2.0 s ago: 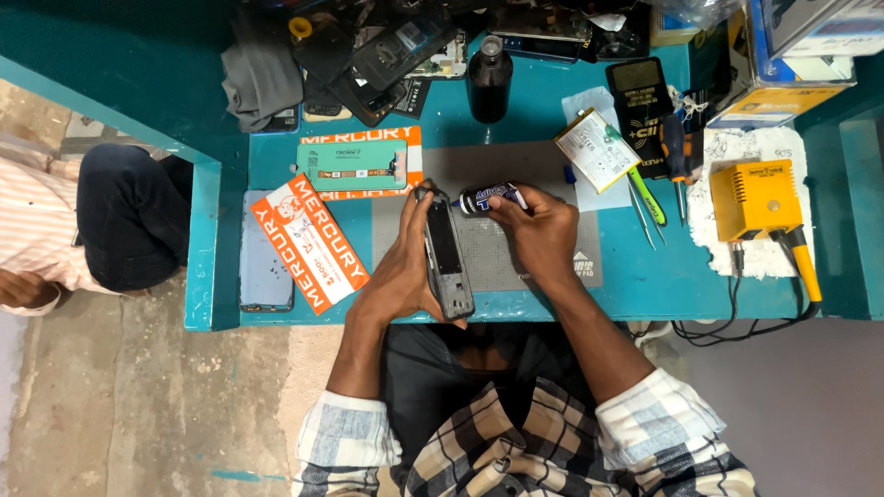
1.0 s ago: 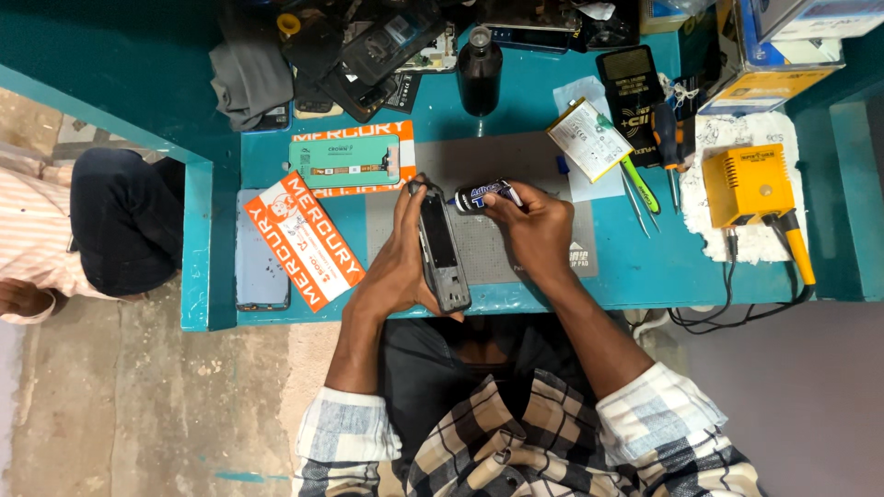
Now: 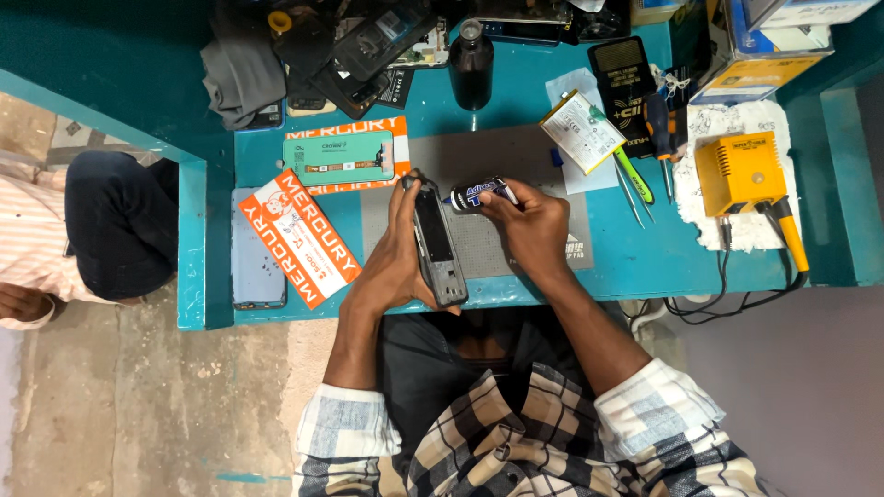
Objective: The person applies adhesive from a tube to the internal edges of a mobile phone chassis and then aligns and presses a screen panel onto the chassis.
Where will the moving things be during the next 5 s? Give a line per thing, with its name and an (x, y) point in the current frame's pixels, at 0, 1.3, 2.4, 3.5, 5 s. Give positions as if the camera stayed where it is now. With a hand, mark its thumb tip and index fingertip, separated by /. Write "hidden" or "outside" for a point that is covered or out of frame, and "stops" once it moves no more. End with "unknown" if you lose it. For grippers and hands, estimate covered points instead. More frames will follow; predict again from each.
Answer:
blue adhesive tube: (481, 195) (482, 198) (484, 203) (485, 208) (486, 215)
right hand: (483, 195)/(486, 182) (485, 201)/(488, 184) (487, 205)/(489, 189) (486, 209)/(489, 195) (488, 217)/(491, 202)

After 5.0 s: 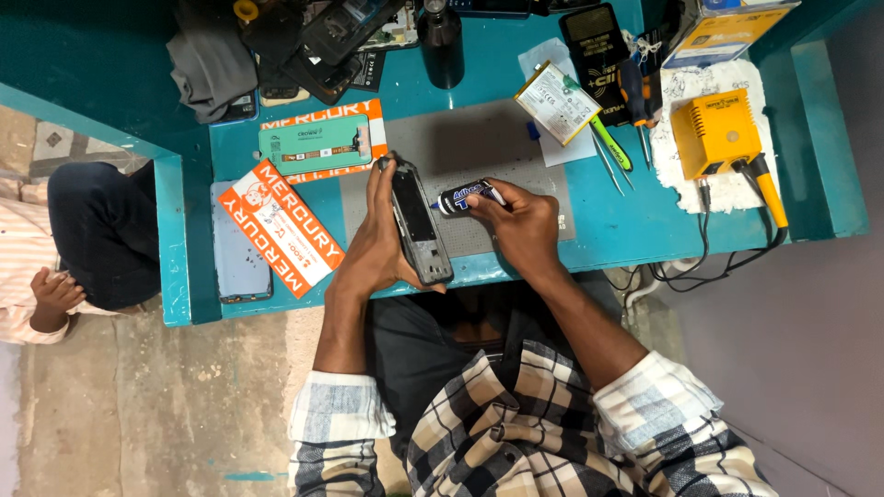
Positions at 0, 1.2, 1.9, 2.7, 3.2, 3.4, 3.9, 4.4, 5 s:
blue adhesive tube: (467, 199) (469, 203) (471, 206) (474, 213) (477, 218) (478, 220) (480, 225) (483, 231) (487, 241)
right hand: (469, 200)/(471, 185) (471, 206)/(473, 191) (473, 208)/(477, 192) (476, 215)/(479, 201) (478, 219)/(480, 204) (479, 221)/(481, 206) (482, 225)/(486, 209) (486, 233)/(489, 215) (490, 241)/(494, 223)

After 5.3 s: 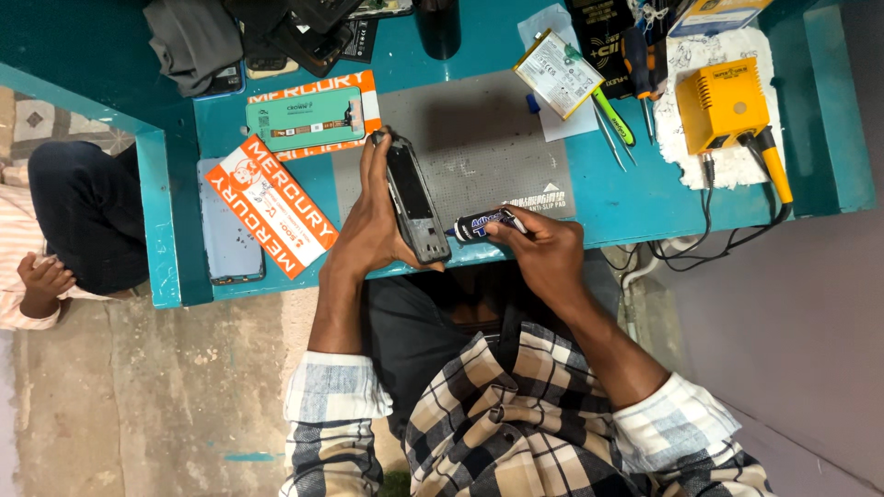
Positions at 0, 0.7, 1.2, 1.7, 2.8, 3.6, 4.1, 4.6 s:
grey phone chassis: (414, 200) (414, 199) (414, 199) (412, 196) (384, 242) (400, 301) (383, 289) (363, 234)
blue adhesive tube: (486, 225) (490, 238) (491, 242) (490, 244) (514, 311) (494, 324) (479, 320) (519, 187)
left hand: (441, 277)/(380, 137) (441, 277)/(381, 136) (440, 275)/(380, 136) (439, 272)/(379, 134) (292, 282)/(306, 199) (354, 275)/(316, 232) (406, 356)/(393, 229) (420, 267)/(359, 186)
right hand: (490, 227)/(493, 208) (495, 238)/(500, 217) (495, 244)/(499, 225) (495, 245)/(500, 225) (527, 309)/(514, 285) (505, 317)/(498, 294) (486, 313)/(476, 296) (534, 180)/(527, 174)

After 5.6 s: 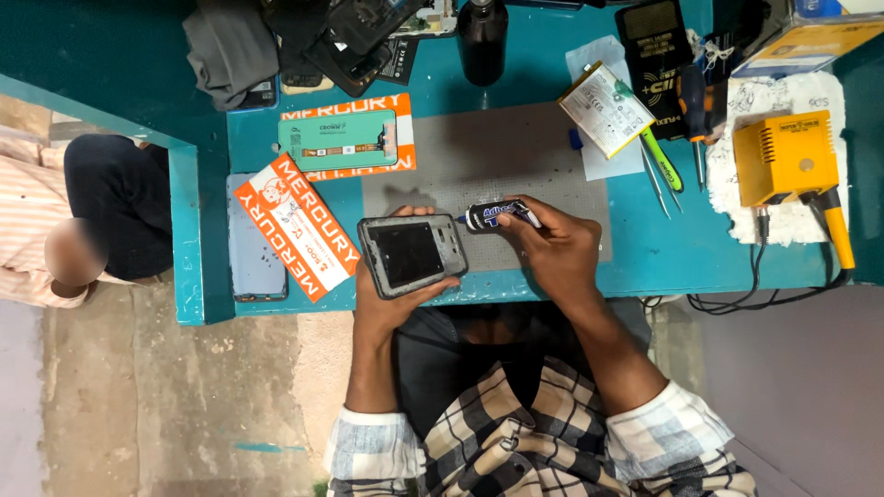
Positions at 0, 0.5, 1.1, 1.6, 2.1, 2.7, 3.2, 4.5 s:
grey phone chassis: (413, 253) (415, 254) (419, 252) (436, 243) (428, 248) (426, 248) (428, 247) (410, 280)
blue adhesive tube: (497, 215) (496, 215) (496, 215) (497, 215) (514, 208) (518, 207) (519, 206) (533, 226)
left hand: (458, 284)/(412, 212) (460, 284)/(414, 213) (464, 282)/(417, 209) (476, 285)/(442, 209) (468, 289)/(437, 212) (466, 289)/(437, 217) (467, 288)/(440, 220) (458, 310)/(412, 240)
right hand: (500, 217)/(509, 195) (498, 218)/(507, 196) (498, 219)/(507, 196) (500, 217)/(507, 196) (520, 208)/(523, 193) (522, 209)/(527, 194) (524, 207)/(528, 192) (541, 226)/(536, 223)

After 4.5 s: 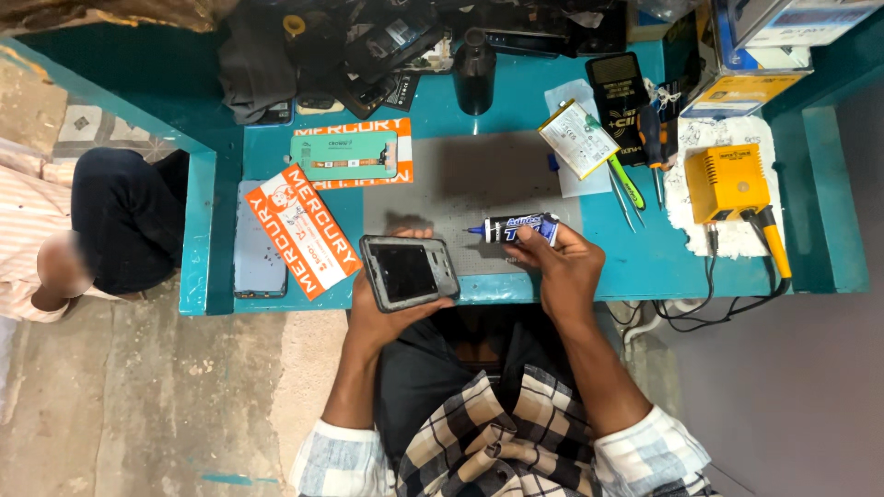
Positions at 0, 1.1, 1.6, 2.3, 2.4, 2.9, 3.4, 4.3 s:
grey phone chassis: (409, 272) (402, 272) (415, 242) (363, 345) (363, 339) (364, 347) (363, 348) (383, 302)
blue adhesive tube: (518, 229) (516, 236) (509, 223) (530, 263) (531, 262) (551, 281) (553, 283) (508, 228)
left hand: (451, 301)/(412, 236) (445, 304)/(404, 234) (450, 279)/(420, 215) (415, 375)/(374, 295) (408, 370)/(369, 292) (413, 380)/(371, 297) (414, 380)/(370, 296) (423, 344)/(388, 265)
right hand: (525, 228)/(521, 227) (522, 236)/(517, 233) (515, 223)/(512, 222) (540, 265)/(532, 259) (543, 263)/(531, 260) (563, 282)/(551, 270) (566, 282)/(552, 274) (514, 224)/(521, 207)

